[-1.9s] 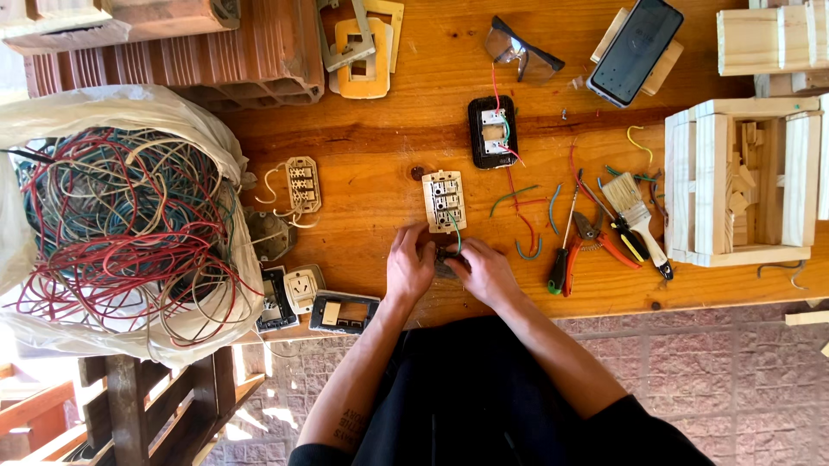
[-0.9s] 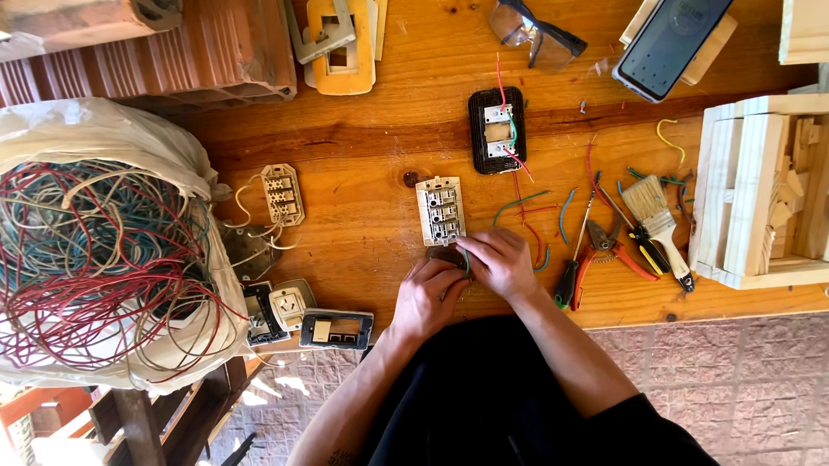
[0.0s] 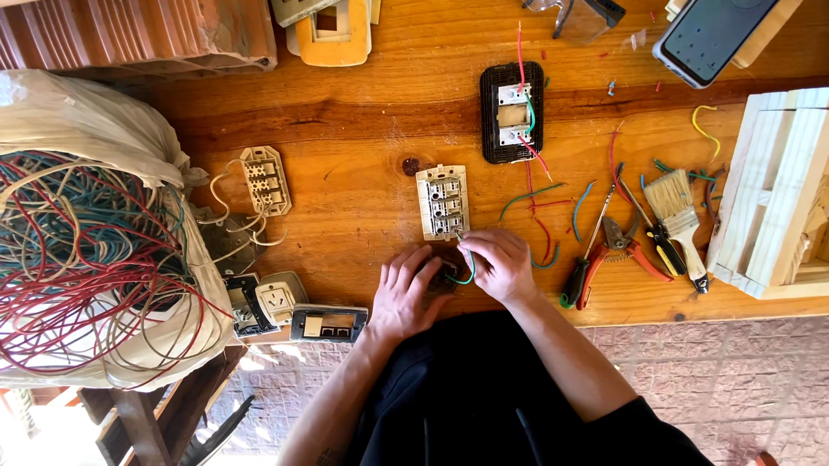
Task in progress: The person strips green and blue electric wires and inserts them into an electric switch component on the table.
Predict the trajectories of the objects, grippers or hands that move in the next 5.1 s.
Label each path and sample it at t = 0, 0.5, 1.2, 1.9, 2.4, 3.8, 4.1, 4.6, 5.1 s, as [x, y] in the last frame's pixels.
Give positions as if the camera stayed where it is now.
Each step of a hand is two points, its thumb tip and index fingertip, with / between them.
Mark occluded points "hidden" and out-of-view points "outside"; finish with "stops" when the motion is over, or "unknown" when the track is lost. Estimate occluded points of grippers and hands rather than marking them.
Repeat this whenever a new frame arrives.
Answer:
short green wire: [526, 195] [526, 195] [526, 195] [526, 195] [526, 195] [522, 204] [524, 207] [505, 295] [499, 322]
left hand: [453, 292]/[440, 258] [460, 276]/[453, 245] [460, 276]/[452, 245] [460, 277]/[452, 247] [443, 287]/[430, 256] [450, 315]/[455, 311] [453, 313]/[459, 310] [473, 319]/[483, 325] [478, 372]/[453, 337]
right hand: [462, 242]/[458, 245] [460, 235]/[458, 238] [462, 231]/[463, 235] [456, 223]/[452, 224] [458, 228]/[456, 219] [539, 211]/[542, 208] [544, 217]/[550, 214] [539, 303]/[538, 301] [541, 325]/[539, 324]

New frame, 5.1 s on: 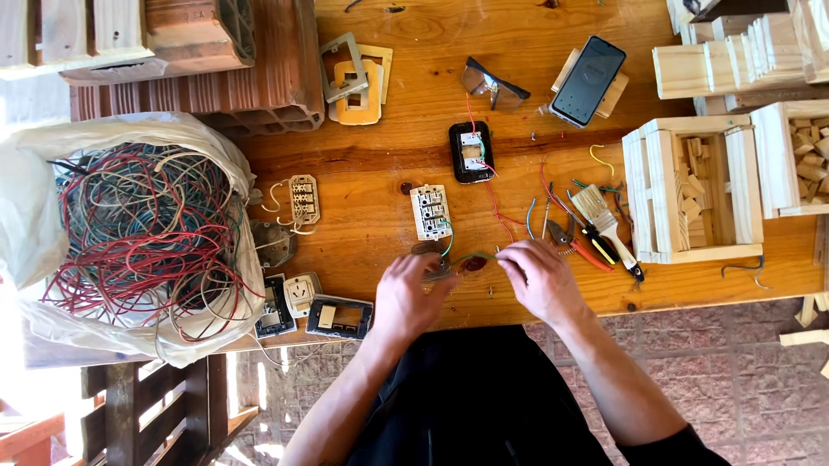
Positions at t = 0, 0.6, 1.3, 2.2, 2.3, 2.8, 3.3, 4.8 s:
short green wire: [471, 256] [477, 269] [473, 313] [495, 313] [495, 315] [488, 292] [462, 295] [467, 200]
left hand: [458, 279]/[439, 260] [450, 279]/[449, 281] [448, 315]/[455, 319] [465, 324]/[468, 328] [462, 320]/[467, 321] [455, 309]/[457, 312] [444, 313]/[448, 320] [429, 241]/[432, 230]
right hand: [503, 262]/[500, 260] [503, 270]/[501, 267] [497, 323]/[489, 316] [465, 322]/[460, 316] [467, 317]/[463, 314] [466, 304]/[466, 303] [453, 304]/[450, 302] [445, 214]/[444, 208]

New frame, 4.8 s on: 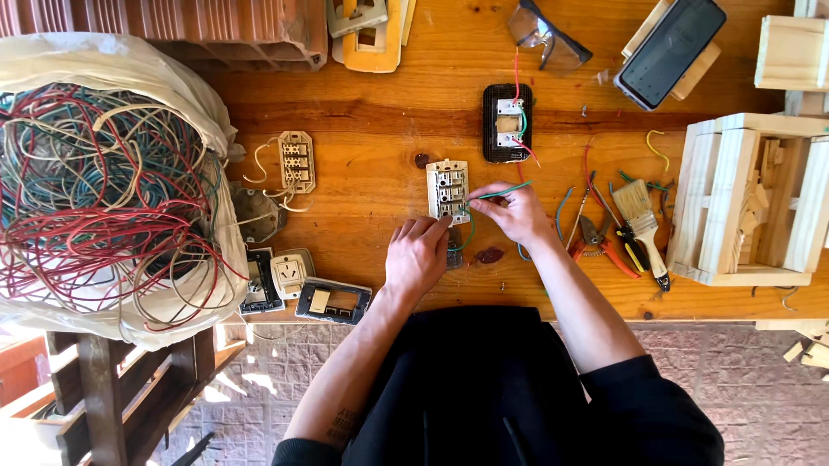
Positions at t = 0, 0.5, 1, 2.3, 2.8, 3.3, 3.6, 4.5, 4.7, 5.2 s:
short green wire: [499, 193] [495, 196] [491, 195] [487, 211] [487, 215] [488, 221] [489, 225] [486, 224] [487, 228] [485, 236]
left hand: [446, 233]/[450, 221] [444, 233]/[450, 220] [442, 234]/[450, 218] [431, 219]/[438, 200] [448, 215]/[449, 200] stops
right hand: [469, 204]/[468, 197] [464, 204]/[460, 198] [463, 203]/[461, 196] [469, 205]/[460, 201] [476, 201]/[468, 202] [478, 201]/[467, 204] [474, 202]/[467, 206] [478, 215]/[464, 210] [486, 222]/[475, 222] [480, 230]/[471, 230]

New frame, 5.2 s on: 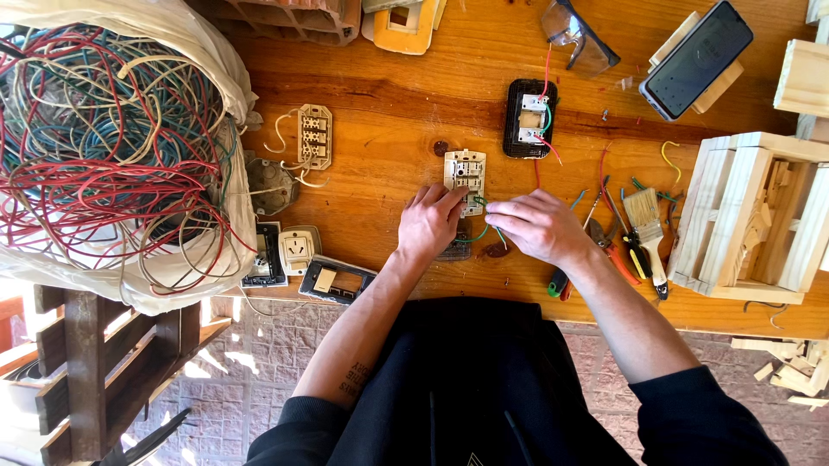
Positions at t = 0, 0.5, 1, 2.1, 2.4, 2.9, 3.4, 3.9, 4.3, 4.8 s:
short green wire: [497, 229] [503, 210] [512, 215] [523, 249] [542, 261] [560, 314] [588, 211] [594, 222] stops
short blue wire: [578, 199] [578, 199] [578, 199] [578, 199] [578, 199] [578, 199] [578, 199] [578, 199] [572, 206] [571, 248]
left hand: [463, 205]/[466, 190] [469, 207]/[471, 192] [496, 234]/[483, 232] [467, 237]/[469, 239] [482, 274]/[483, 268] [522, 321]/[516, 316] [493, 307]/[492, 306] [471, 284]/[471, 285] [473, 293]/[473, 296] [486, 290]/[488, 290]
right hand: [497, 222]/[488, 221] [493, 203]/[486, 199] [514, 211]/[506, 209] [519, 226]/[516, 220] [536, 247]/[528, 241] [553, 284]/[546, 278] [572, 212]/[580, 200] [535, 264]/[537, 264] [563, 233]/[569, 227] [578, 271]/[571, 276]

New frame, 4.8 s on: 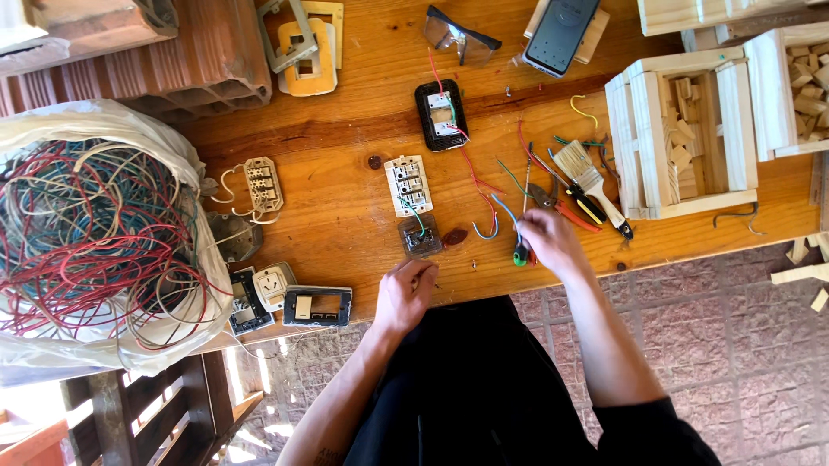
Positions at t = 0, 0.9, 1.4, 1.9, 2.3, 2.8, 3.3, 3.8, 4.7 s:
short blue wire: [508, 212] [443, 259] [418, 251] [418, 244] [419, 245] [422, 256] [421, 275] stops
left hand: [433, 269]/[436, 269] [426, 260]/[420, 265] [399, 250]/[396, 251] [401, 241]/[397, 258] [404, 254]/[399, 246] [403, 260]/[410, 260] [412, 274]/[418, 280] [393, 265]/[398, 271] [391, 266]/[387, 275]
right hand: [520, 231]/[517, 238] [460, 266]/[461, 278] [438, 258]/[443, 276] [440, 247]/[433, 243] [437, 250]/[433, 248] [438, 259]/[433, 254] [431, 277]/[433, 276] stops

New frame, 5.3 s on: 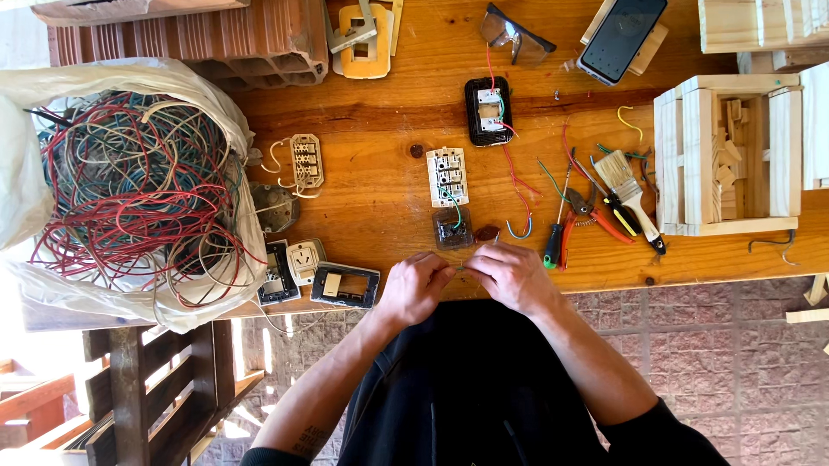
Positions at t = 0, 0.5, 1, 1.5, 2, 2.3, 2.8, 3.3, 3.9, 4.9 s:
dark translucent switch with attached green lead: [452, 228] [452, 228] [454, 232] [463, 245] [493, 307] [494, 311] [484, 308] [477, 304] [465, 305] [469, 234]
short blue wire: [459, 268] [462, 279] [484, 242] [514, 250] [552, 307] [550, 319] [539, 308] [513, 276] [473, 264] [495, 234]
left hand: [451, 268]/[445, 275] [456, 272]/[439, 288] [438, 236]/[427, 224] [436, 249]/[439, 239] [455, 302]/[457, 287] [454, 309]/[460, 298] [448, 313]/[450, 299] [458, 334]/[450, 279] [472, 340]/[462, 297] [452, 233]/[450, 225]
right hand: [466, 268]/[472, 272] [468, 280]/[478, 283] [485, 229]/[480, 235] [521, 243]/[508, 246] [551, 318]/[552, 315] [540, 329]/[544, 319] [526, 324]/[532, 313] [507, 293]/[511, 281] [468, 275]/[476, 267] [489, 237]/[493, 237]

